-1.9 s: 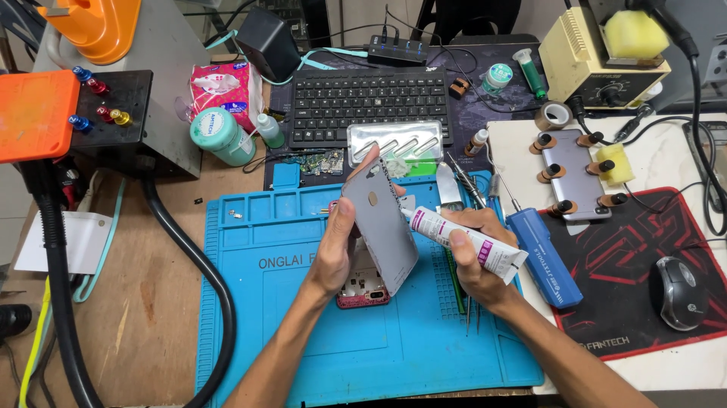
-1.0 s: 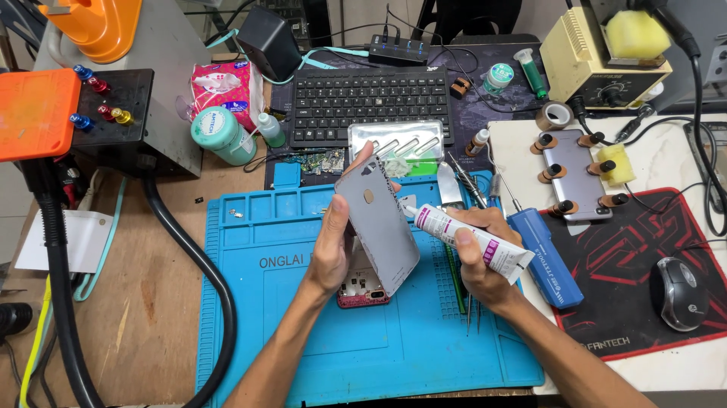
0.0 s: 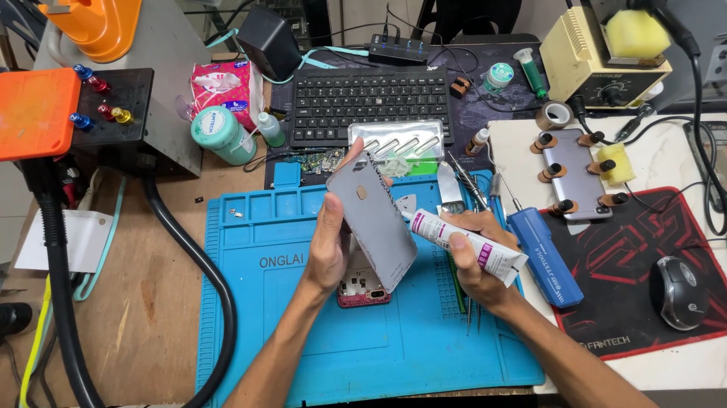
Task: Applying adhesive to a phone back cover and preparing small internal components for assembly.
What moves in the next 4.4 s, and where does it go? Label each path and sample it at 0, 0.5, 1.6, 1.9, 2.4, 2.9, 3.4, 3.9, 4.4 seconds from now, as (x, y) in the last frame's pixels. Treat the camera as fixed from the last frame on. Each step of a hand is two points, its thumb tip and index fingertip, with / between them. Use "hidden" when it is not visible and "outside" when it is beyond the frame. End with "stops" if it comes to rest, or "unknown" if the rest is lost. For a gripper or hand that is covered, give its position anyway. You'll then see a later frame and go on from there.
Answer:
gray phone back cover: (373, 221) (373, 220) (367, 216) (365, 215) (364, 215) (361, 214) (357, 211) (353, 210) (350, 207)
left hand: (328, 199)/(359, 145) (328, 200)/(357, 144) (318, 198)/(349, 142) (312, 197)/(343, 140) (311, 197)/(342, 140) (306, 197)/(336, 139) (301, 196)/(329, 138) (295, 194)/(323, 137) (289, 191)/(319, 135)

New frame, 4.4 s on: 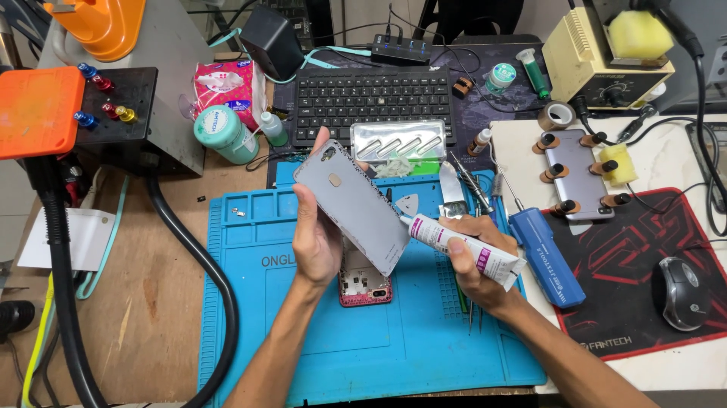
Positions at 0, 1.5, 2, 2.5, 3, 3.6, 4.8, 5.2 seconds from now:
gray phone back cover: (352, 206) (344, 204) (339, 202) (336, 201) (332, 199) stops
white and purple glue tube: (466, 248) (465, 249) (465, 249) (466, 250) (464, 251) (462, 254) (455, 262) (453, 262)
left hand: (292, 189)/(321, 134) (280, 187)/(311, 130) (276, 188)/(307, 128) (270, 189)/(301, 130) (266, 186)/(298, 127) (265, 184)/(295, 131) stops
right hand: (456, 240)/(449, 232) (455, 238)/(448, 230) (458, 237)/(450, 230) (456, 238)/(449, 232) (455, 239)/(446, 233) (449, 245)/(443, 240) (441, 257)/(436, 247) (438, 256)/(433, 249)

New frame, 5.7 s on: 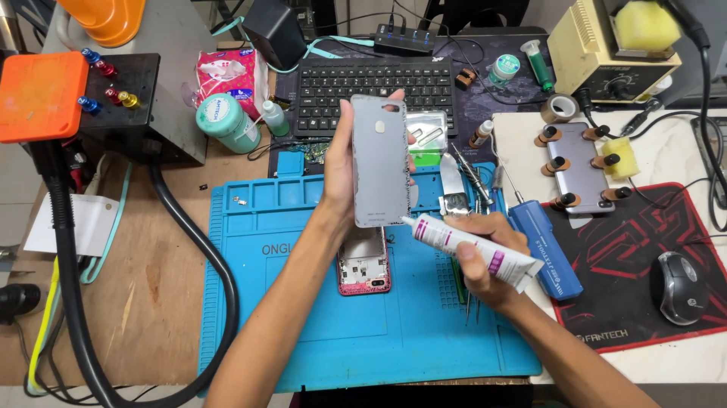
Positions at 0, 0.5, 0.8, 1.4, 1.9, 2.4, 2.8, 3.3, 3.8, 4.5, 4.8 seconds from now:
gray phone back cover: (379, 161) (378, 171) (372, 174) (374, 177) (376, 178) (379, 180) (381, 181) (383, 181) (386, 183) (395, 185) (396, 187)
white and purple glue tube: (475, 248) (452, 270) (453, 273) (448, 273) stops
left hand: (339, 105)/(401, 92) (338, 114)/(406, 101) (331, 121)/(399, 104) (335, 124)/(403, 109) (336, 125)/(404, 109) (339, 129)/(404, 110) (339, 131)/(402, 110) (340, 133)/(401, 111) (346, 135)/(403, 112) (359, 141)/(412, 123) (362, 141)/(417, 122)
right hand: (462, 243)/(454, 229) (437, 264)/(431, 247) (440, 265)/(430, 248) (433, 266)/(425, 252) (433, 265)/(425, 251) (430, 268)/(425, 256) (430, 268)/(424, 255) (430, 269)/(422, 255) (428, 272)/(422, 256) (424, 272)/(415, 259) (428, 271)/(421, 256)

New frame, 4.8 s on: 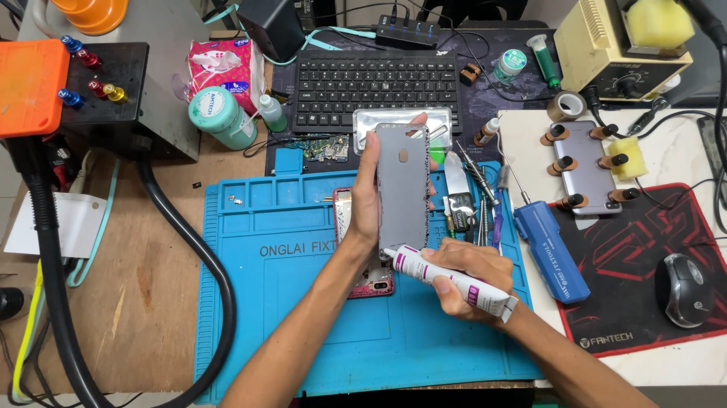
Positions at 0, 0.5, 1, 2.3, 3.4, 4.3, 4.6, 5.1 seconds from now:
gray phone back cover: (402, 188) (406, 191) (410, 194) (420, 202) (428, 207) (434, 213) (437, 215) (440, 217)
white and purple glue tube: (452, 281) (455, 279) (460, 275) (469, 267) (476, 263) (488, 256) (491, 254) (497, 251)
left hand: (367, 139)/(424, 119) (371, 141)/(427, 123) (377, 143)/(433, 126) (391, 146)/(447, 136) (403, 151)/(456, 136) (412, 156)/(466, 143) (419, 160)/(473, 146) (426, 161)/(479, 150)
right hand: (435, 276)/(427, 260) (439, 273)/(429, 256) (443, 269)/(433, 253) (452, 258)/(444, 244) (461, 255)/(455, 238) (474, 245)/(469, 234) (478, 244)/(475, 233) (485, 241)/(481, 228)

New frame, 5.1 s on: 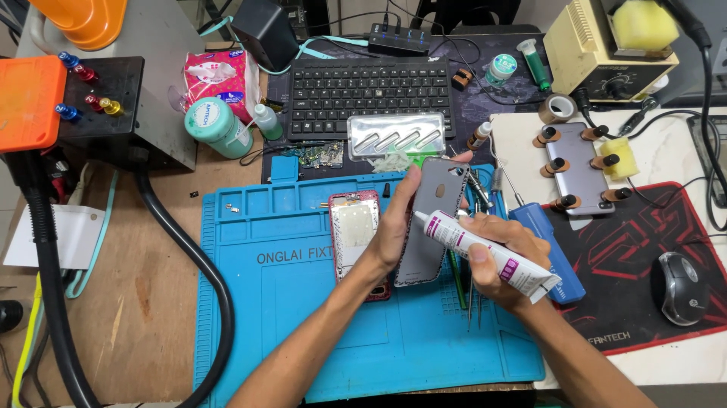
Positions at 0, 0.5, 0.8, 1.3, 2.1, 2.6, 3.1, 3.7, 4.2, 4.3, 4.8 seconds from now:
gray phone back cover: (431, 221) (432, 224) (435, 226) (439, 230) (442, 235) (444, 235) (446, 236) (444, 237) stops
white and purple glue tube: (488, 253) (494, 251) (499, 249) (507, 246) (517, 240) (523, 236) (529, 233) (534, 230) stops
left hand: (415, 167)/(467, 154) (419, 168)/(473, 159) (428, 173)/(476, 162) (428, 175)/(482, 165) (435, 185)/(488, 178) (438, 192)/(488, 184) (439, 192)/(488, 183) (439, 185)/(490, 176) (437, 182)/(487, 178) stops
right hand: (476, 243)/(472, 231) (482, 242)/(477, 225) (485, 242)/(482, 222) (495, 235)/(491, 217) (506, 227)/(505, 208) (511, 225)/(511, 205) (510, 221)/(519, 202) (520, 220)/(524, 199) (524, 216)/(525, 199) (524, 216)/(527, 197) (523, 213)/(531, 194)

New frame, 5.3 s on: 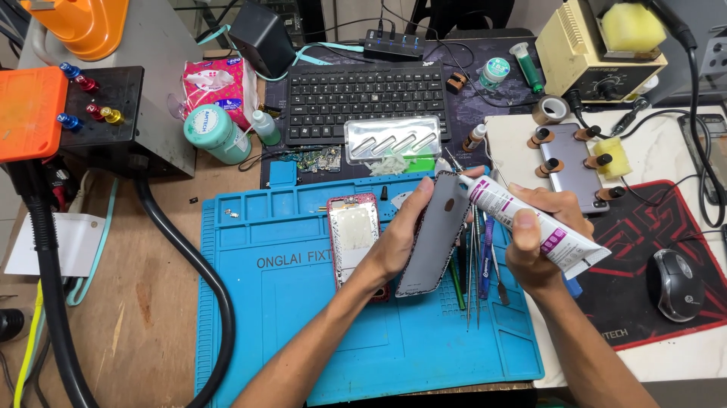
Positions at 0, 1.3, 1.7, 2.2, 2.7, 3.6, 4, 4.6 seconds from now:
gray phone back cover: (434, 233) (432, 232) (431, 230) (429, 229) (427, 227) (425, 226) (425, 225) (403, 210)
white and purple glue tube: (534, 223) (534, 222) (534, 222) (534, 221) (536, 219) (540, 217) (534, 219) (550, 194)
left hand: (427, 180)/(480, 177) (422, 178)/(475, 175) (421, 175)/(473, 166) (419, 177)/(472, 165) (416, 176)/(468, 162) (413, 175)/(465, 156) (411, 175)/(462, 155) (371, 155)/(430, 148)
right hand: (523, 212)/(525, 194) (524, 208)/(526, 192) (523, 207)/(525, 193) (526, 204)/(526, 192) (529, 202)/(526, 191) (532, 198)/(528, 188) (527, 201)/(523, 191) (547, 177)/(533, 164)

